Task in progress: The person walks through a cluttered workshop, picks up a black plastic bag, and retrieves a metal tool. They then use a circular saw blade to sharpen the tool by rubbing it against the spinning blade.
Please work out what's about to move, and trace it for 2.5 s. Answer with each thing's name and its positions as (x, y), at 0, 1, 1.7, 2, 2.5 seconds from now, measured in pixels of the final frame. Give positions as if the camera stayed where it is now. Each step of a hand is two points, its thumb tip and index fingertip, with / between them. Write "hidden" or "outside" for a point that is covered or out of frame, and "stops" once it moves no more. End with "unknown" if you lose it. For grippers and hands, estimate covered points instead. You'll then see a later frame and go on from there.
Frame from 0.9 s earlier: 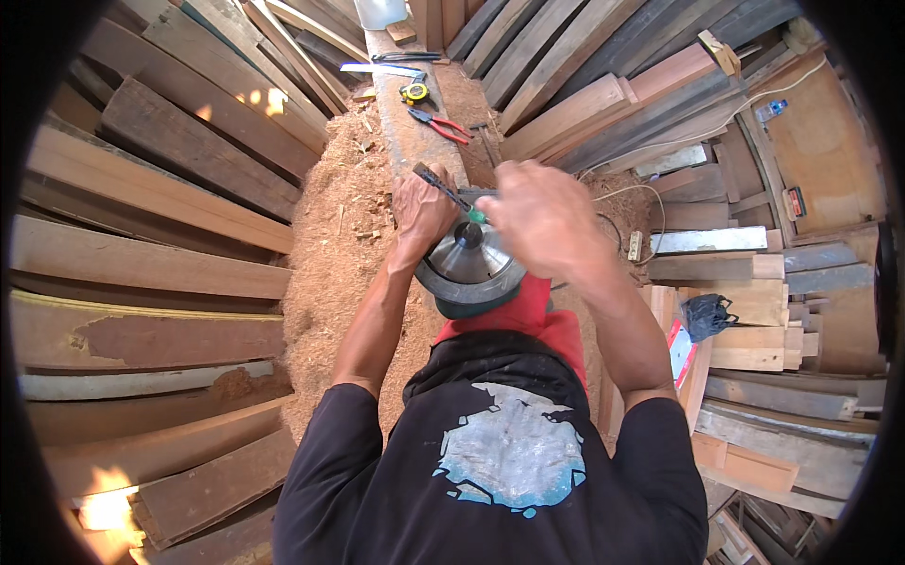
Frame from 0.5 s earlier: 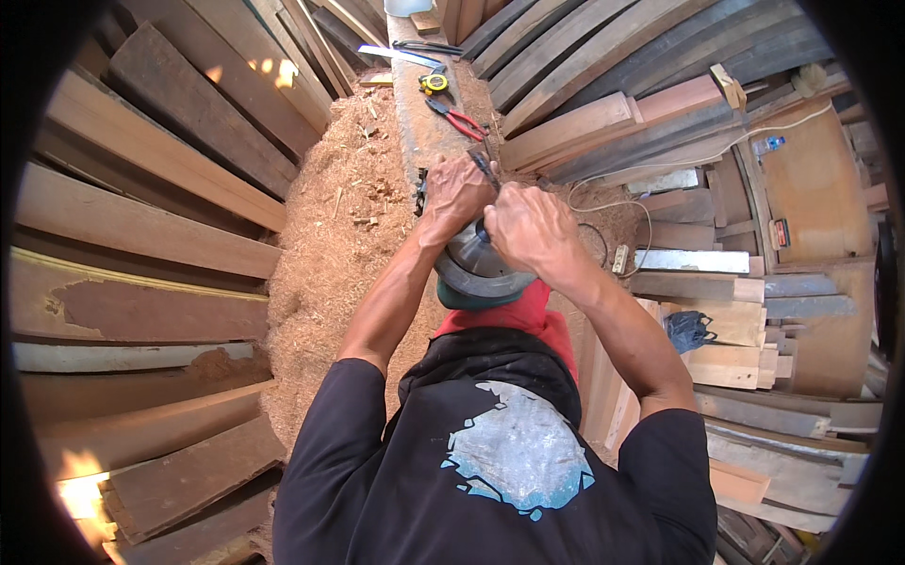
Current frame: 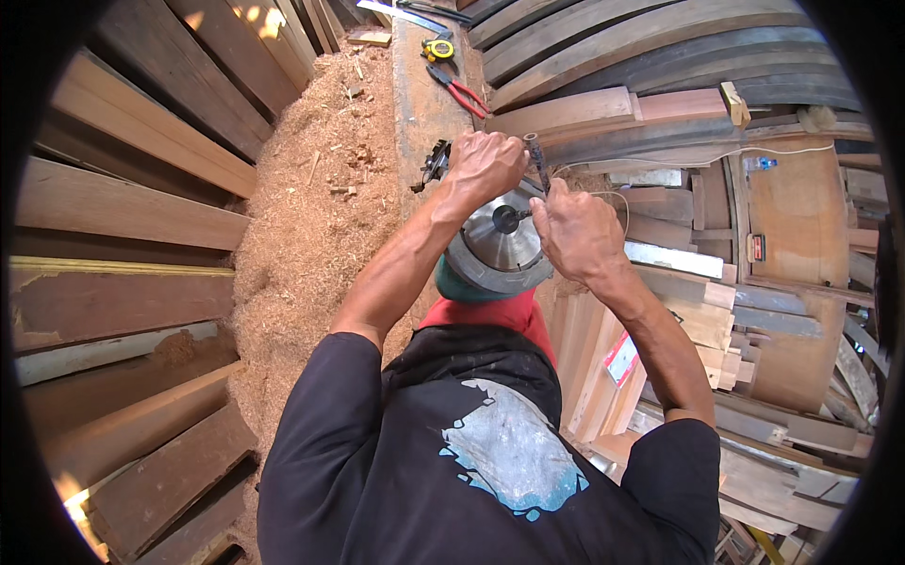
metal T-shaped socket wrench: (544, 182) (567, 182) stops
right hand: (534, 204)/(558, 205) (555, 198)/(576, 200) (556, 197)/(576, 195) stops

